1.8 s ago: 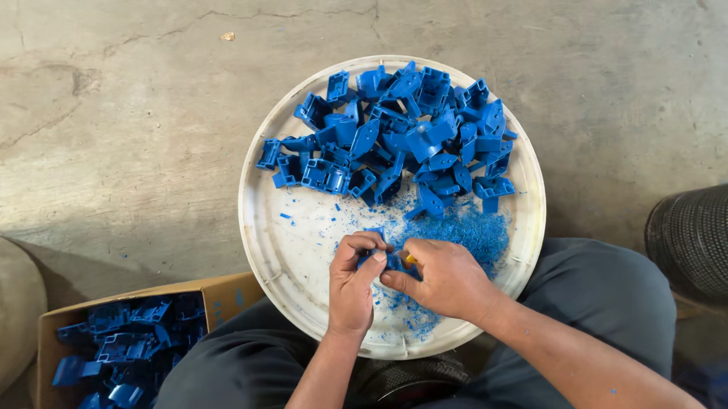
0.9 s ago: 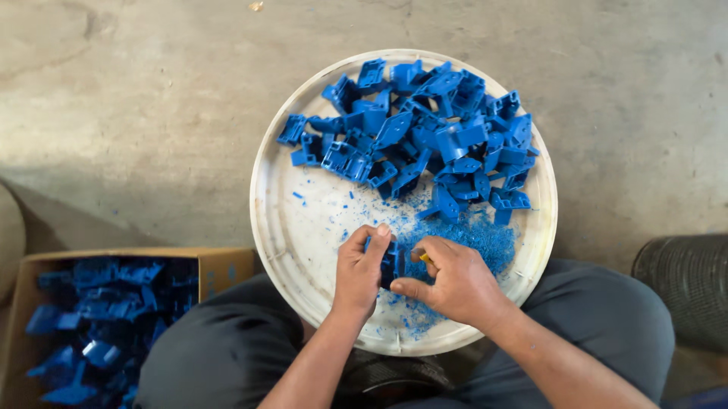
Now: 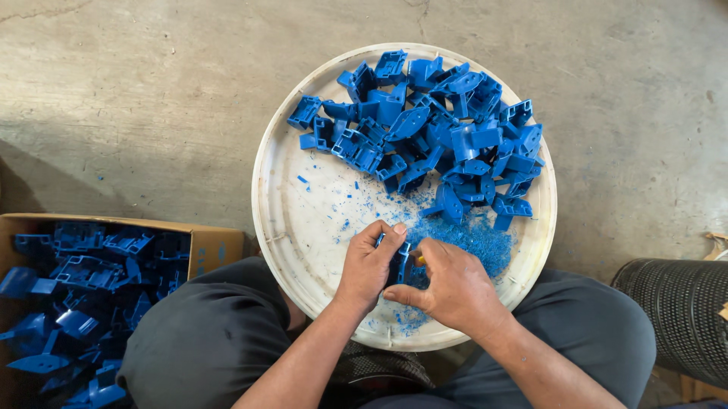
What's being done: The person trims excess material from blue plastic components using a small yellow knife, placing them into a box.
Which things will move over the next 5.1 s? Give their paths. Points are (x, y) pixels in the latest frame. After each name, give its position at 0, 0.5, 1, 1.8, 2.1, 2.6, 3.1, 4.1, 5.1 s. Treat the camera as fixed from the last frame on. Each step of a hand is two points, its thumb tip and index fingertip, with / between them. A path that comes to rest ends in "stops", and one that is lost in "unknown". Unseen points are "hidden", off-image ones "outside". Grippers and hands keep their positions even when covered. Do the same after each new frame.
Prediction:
blue plastic component: (400, 261) (397, 262) (397, 261) (397, 257) (394, 255) (385, 239) (391, 241) (392, 239) (391, 245)
left hand: (402, 228)/(396, 251) (401, 226)/(396, 248) (400, 225)/(396, 246) (398, 221)/(394, 242) (392, 219)/(392, 239) (361, 218)/(368, 221) (366, 222)/(375, 224) (365, 222)/(375, 225) (387, 218)/(384, 231)
right hand: (385, 301)/(420, 262) (385, 297)/(423, 267) (384, 294)/(420, 266) (383, 292)/(420, 272) (385, 292)/(422, 280) (390, 273)/(418, 260) (392, 267)/(418, 263) (393, 264)/(423, 275) (389, 277)/(419, 260)

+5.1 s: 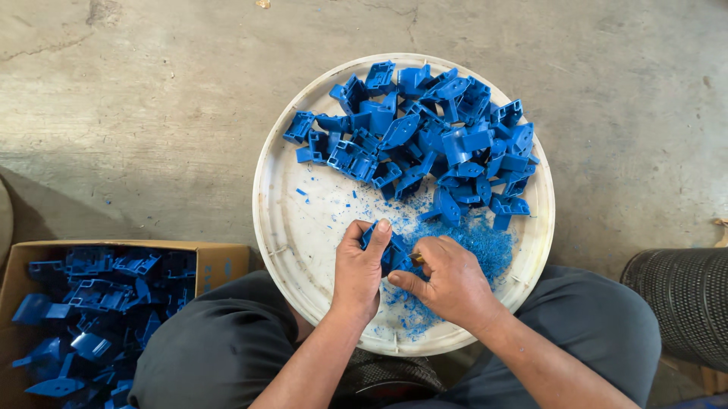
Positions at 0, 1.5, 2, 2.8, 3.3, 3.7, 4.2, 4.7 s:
blue plastic component: (389, 251) (392, 265) (389, 260) (381, 273) (386, 273) (387, 276) (388, 277) (386, 270)
small yellow knife: (419, 259) (447, 264) (438, 265) (409, 266) (406, 269) (406, 271) (407, 271) (409, 288)
left hand: (384, 224)/(382, 237) (402, 232)/(393, 244) (392, 229)/(385, 237) (379, 227)/(379, 233) (384, 229)/(382, 236) stops
right hand: (388, 283)/(418, 264) (392, 298)/(424, 285) (386, 296)/(415, 278) (381, 312)/(402, 265) (377, 309)/(405, 270) (379, 307)/(405, 271) (379, 307)/(408, 275) (377, 303)/(410, 291)

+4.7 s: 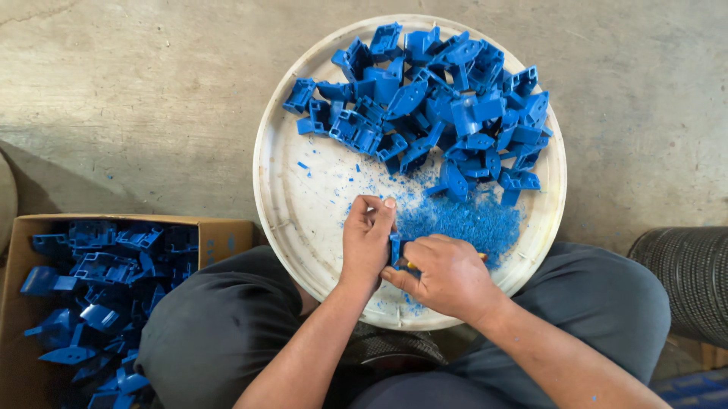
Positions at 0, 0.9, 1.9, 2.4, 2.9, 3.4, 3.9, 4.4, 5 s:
blue plastic component: (394, 247) (397, 248) (394, 246) (401, 234) (402, 239) (402, 240) (403, 236) (406, 240) (397, 225)
small yellow knife: (416, 265) (420, 250) (423, 264) (439, 225) (430, 231) (430, 234) (428, 241) (428, 245) (430, 239)
left hand: (392, 201)/(386, 211) (396, 204)/(390, 216) (391, 203)/(383, 208) (387, 202)/(395, 227) (392, 207)/(399, 229) (395, 204)/(401, 230) (397, 204)/(400, 229) (400, 206)/(403, 235) (386, 203)/(394, 216)
right hand: (383, 279)/(418, 267) (390, 281)/(421, 256) (388, 275)/(426, 270) (408, 248)/(430, 221) (396, 266)/(426, 232) (393, 271)/(431, 239) (390, 269)/(429, 247) (394, 272)/(431, 254) (399, 253)/(426, 249)

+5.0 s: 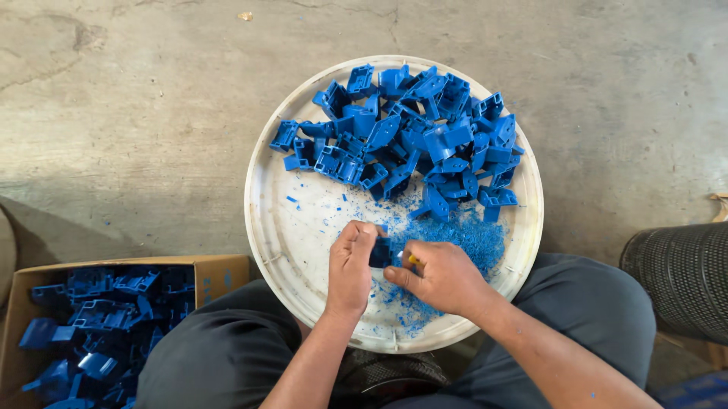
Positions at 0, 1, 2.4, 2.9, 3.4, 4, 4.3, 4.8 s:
blue plastic component: (381, 250) (387, 241) (381, 261) (412, 246) (391, 255) (385, 260) stops
small yellow knife: (414, 260) (426, 266) (428, 267) hidden hidden (408, 256) stops
left hand: (369, 230)/(377, 242) (388, 244)/(382, 238) (370, 229)/(372, 244) (388, 220)/(389, 226) (386, 220)/(381, 222) (383, 228)/(380, 245) stops
right hand: (385, 277)/(411, 270) (393, 262)/(420, 272) (386, 279)/(388, 261) (424, 236)/(423, 230) unknown

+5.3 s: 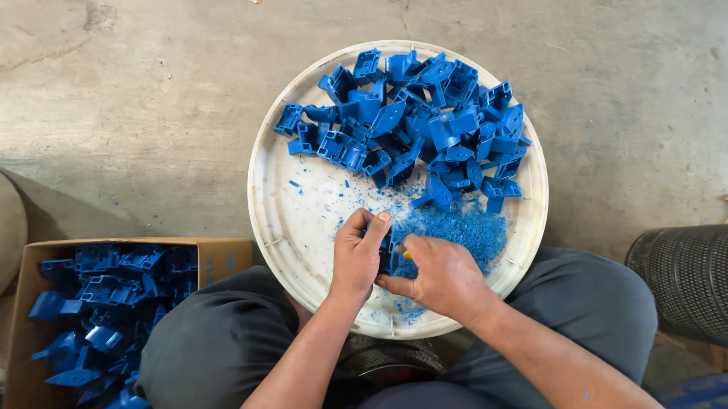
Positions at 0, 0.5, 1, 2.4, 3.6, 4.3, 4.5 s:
blue plastic component: (388, 251) (385, 250) (386, 251) (382, 239) (384, 235) (391, 256) (391, 258)
left hand: (385, 216)/(381, 236) (384, 215)/(381, 236) (382, 214)/(380, 236) (356, 209)/(367, 222) (351, 217)/(367, 224) (381, 218)/(384, 233) (386, 221)/(386, 234)
right hand: (380, 286)/(408, 256) (379, 284)/(409, 263) (380, 287)/(417, 269) (383, 272)/(415, 265) (388, 258)/(419, 266) (412, 236)/(416, 236) (407, 238)/(415, 240)

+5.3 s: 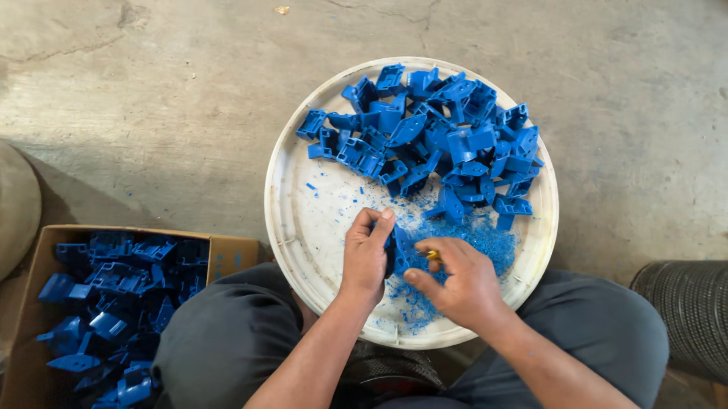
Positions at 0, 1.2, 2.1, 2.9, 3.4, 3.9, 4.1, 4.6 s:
small yellow knife: (433, 256) (422, 254) (420, 258) (429, 256) (435, 253) (423, 255) (424, 252) (420, 263)
right hand: (408, 274)/(421, 250) (398, 273)/(418, 253) (395, 277)/(420, 261) (407, 267)/(419, 263) (417, 267)/(414, 256) (395, 274)/(426, 260) (396, 276)/(425, 260) (393, 276)/(429, 275)

